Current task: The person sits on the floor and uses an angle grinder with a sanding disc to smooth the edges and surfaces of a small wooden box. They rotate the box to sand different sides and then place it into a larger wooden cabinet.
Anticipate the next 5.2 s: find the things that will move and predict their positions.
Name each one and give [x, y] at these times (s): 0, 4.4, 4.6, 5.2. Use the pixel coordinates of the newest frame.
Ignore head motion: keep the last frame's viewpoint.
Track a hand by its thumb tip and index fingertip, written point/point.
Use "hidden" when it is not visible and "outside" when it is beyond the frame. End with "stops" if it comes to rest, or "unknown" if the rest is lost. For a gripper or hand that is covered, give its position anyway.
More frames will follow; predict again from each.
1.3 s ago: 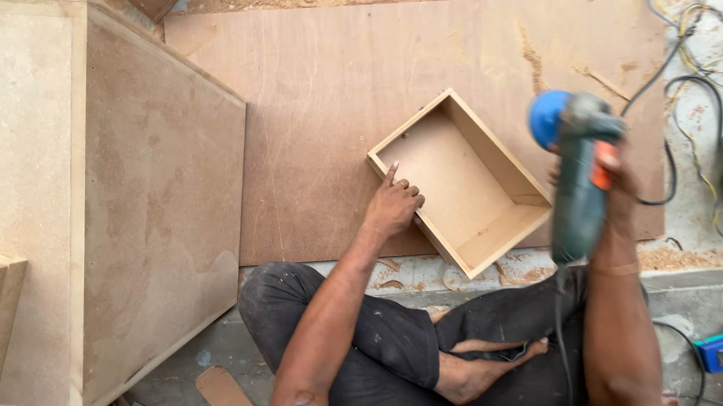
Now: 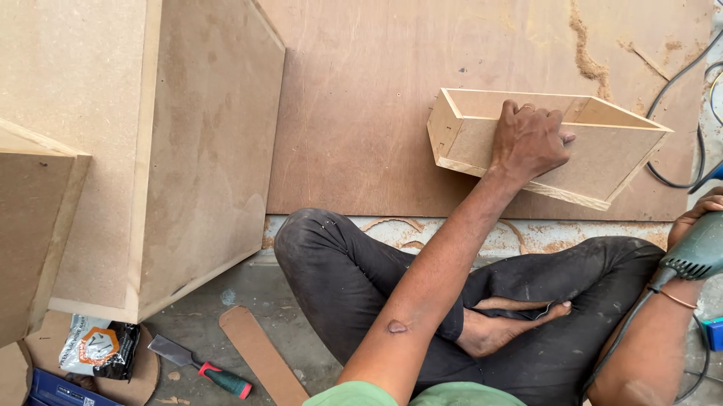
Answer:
green angle grinder with blue disc: [700, 246] hidden hidden [709, 202]
small open wooden box: [548, 147] hidden outside outside
small open wooden box: [34, 237] outside [476, 94] [428, 114]

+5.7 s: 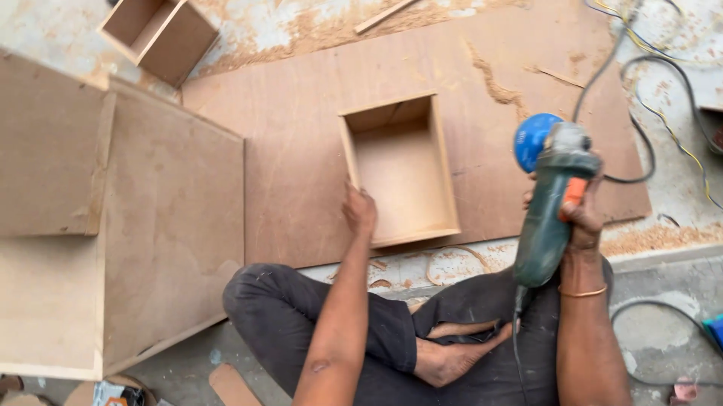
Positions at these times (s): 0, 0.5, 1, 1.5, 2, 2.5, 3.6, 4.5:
green angle grinder with blue disc: [554, 203] [386, 160] [385, 145] [454, 141] [492, 178] [502, 210] [411, 172] [427, 150]
small open wooden box: [400, 171] [409, 173] [408, 169] [414, 172] [382, 160] hidden [411, 178] [408, 183]
left hand: [364, 190]/[347, 176] [373, 192]/[359, 176] [372, 189]/[357, 176] [378, 192]/[364, 178] [441, 205]/[431, 200] unknown
right hand: [564, 207]/[587, 154] [396, 152]/[400, 118] [387, 130]/[396, 103] [466, 119]/[478, 97] [529, 178]/[552, 145] [500, 230]/[542, 172] [417, 153]/[426, 130] [430, 126]/[446, 112]

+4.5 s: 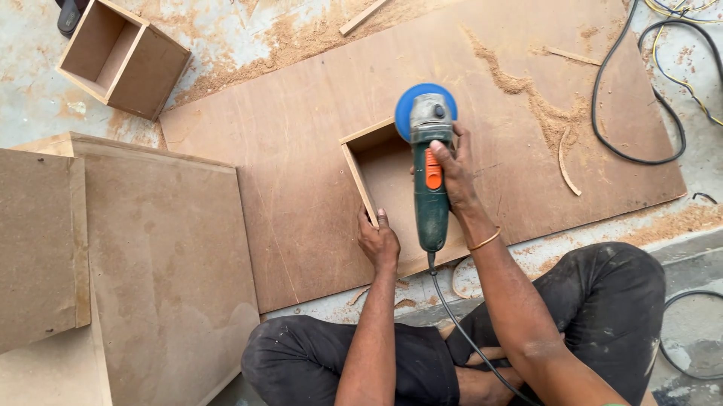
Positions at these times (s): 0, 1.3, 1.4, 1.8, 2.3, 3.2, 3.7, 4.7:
green angle grinder with blue disc: [430, 167] [396, 186] [384, 190] [410, 184] [453, 178] [395, 192] [427, 176] [463, 177]
small open wooden box: [409, 194] [422, 185] [424, 185] [419, 187] [412, 194] [421, 187] [416, 189] [415, 189]
left hand: [381, 211]/[364, 203] [390, 206]/[368, 200] [399, 210]/[370, 200] [383, 209]/[369, 202] stops
right hand: [432, 145]/[445, 120] [393, 173]/[407, 142] [380, 178]/[394, 147] [409, 167]/[423, 139] [458, 160]/[467, 135] [391, 180]/[405, 146] [426, 159]/[439, 132] [469, 158]/[479, 134]

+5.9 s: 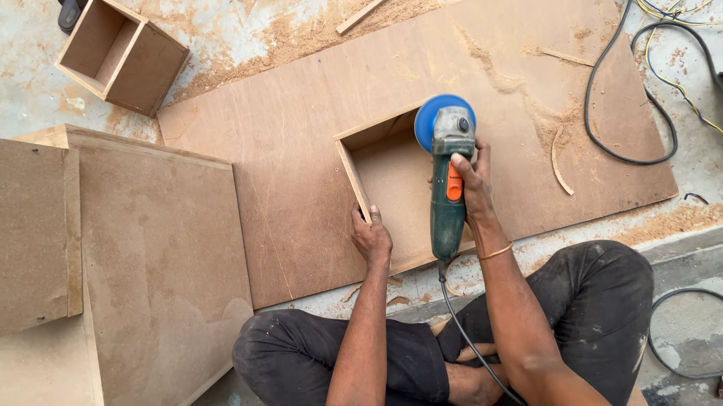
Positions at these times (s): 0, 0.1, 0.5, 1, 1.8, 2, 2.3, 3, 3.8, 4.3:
green angle grinder with blue disc: [450, 177] [455, 184] [438, 172] [375, 188] [434, 169] [453, 183] [456, 193] [402, 182] [483, 202] [597, 194]
small open wooden box: [404, 187] [405, 187] [410, 189] [413, 184] [413, 190] [412, 186] [412, 187] [412, 185] [403, 183] [425, 167]
left hand: [374, 209]/[359, 203] [374, 209]/[360, 202] [377, 208]/[363, 201] [382, 205]/[363, 198] [378, 208]/[363, 200] [377, 208]/[363, 202] [377, 209]/[362, 203] [378, 208]/[363, 200] [370, 206]/[355, 200] [442, 227]/[425, 211]
right hand: [454, 158]/[464, 136] [459, 166]/[469, 145] [438, 152]/[451, 128] [368, 173]/[385, 143] [434, 148]/[447, 128] [457, 171]/[466, 147] [459, 193]/[471, 155] [401, 181]/[417, 134] [491, 189]/[488, 158] [629, 192]/[590, 163]

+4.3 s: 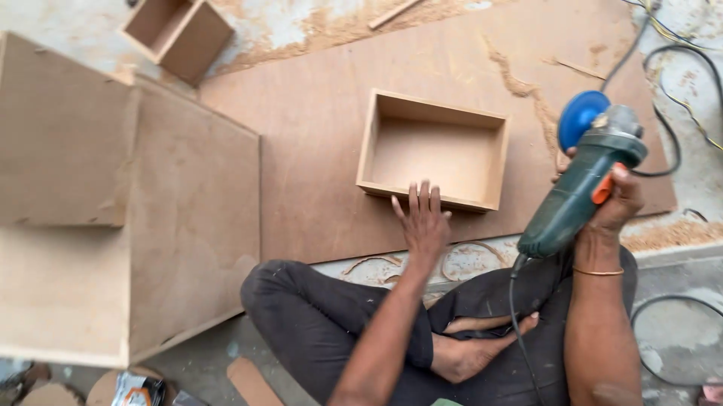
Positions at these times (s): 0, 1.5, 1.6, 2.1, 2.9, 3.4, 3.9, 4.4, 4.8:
green angle grinder with blue disc: [585, 178] [600, 179] [601, 179] [587, 189] [592, 175] [484, 168] [385, 154] [375, 157] [414, 140]
small open wooden box: [433, 152] [454, 125] [454, 125] [447, 129] [450, 130] [414, 138] [410, 153] stops
left hand: [442, 211]/[428, 193] [470, 115]/[462, 123] [470, 116]/[461, 125] [464, 114]/[459, 117] [464, 134]/[460, 128] [390, 168]/[359, 160] [380, 178]/[358, 159] [383, 175]/[356, 166] [383, 185]/[358, 165]
right hand: [612, 175]/[581, 152] [640, 177]/[609, 149] [642, 178]/[611, 150] [602, 153]/[586, 146] [635, 175]/[604, 148] [493, 177]/[494, 133] [386, 158]/[387, 113] [373, 157]/[379, 117] [410, 136]/[422, 94]

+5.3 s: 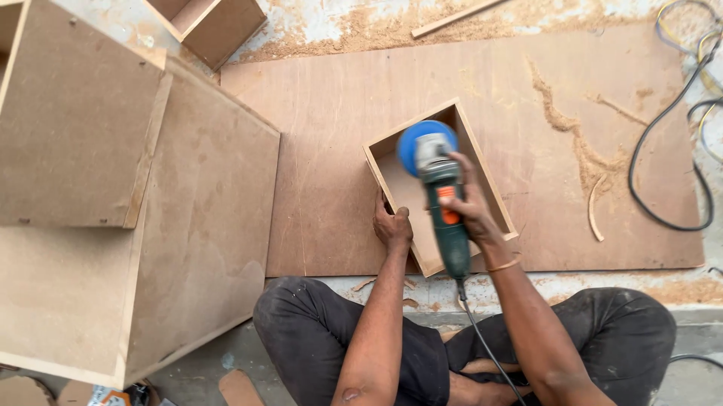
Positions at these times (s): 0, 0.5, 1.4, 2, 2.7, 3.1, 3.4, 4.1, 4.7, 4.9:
green angle grinder with blue disc: [441, 198] [429, 188] [617, 240] [588, 252] [458, 208] [442, 192] [475, 183] [568, 179] [474, 189] [443, 195]
small open wooden box: [441, 187] [442, 186] [426, 181] [428, 209] [480, 213] [479, 213] [468, 220] [476, 218] [469, 221] [480, 217]
left hand: [404, 213]/[381, 187] [405, 213]/[380, 188] [416, 208]/[413, 221] [374, 209]/[368, 205] [441, 216]/[429, 230] [439, 219]/[428, 233] stops
right hand: [443, 203]/[451, 152] [430, 189]/[438, 142] [646, 238]/[668, 200] [615, 255]/[619, 203] [468, 181]/[462, 154] [443, 161]/[443, 141] [478, 149]/[482, 129] [588, 144]/[592, 126] [473, 160]/[482, 136] [441, 170]/[445, 144]

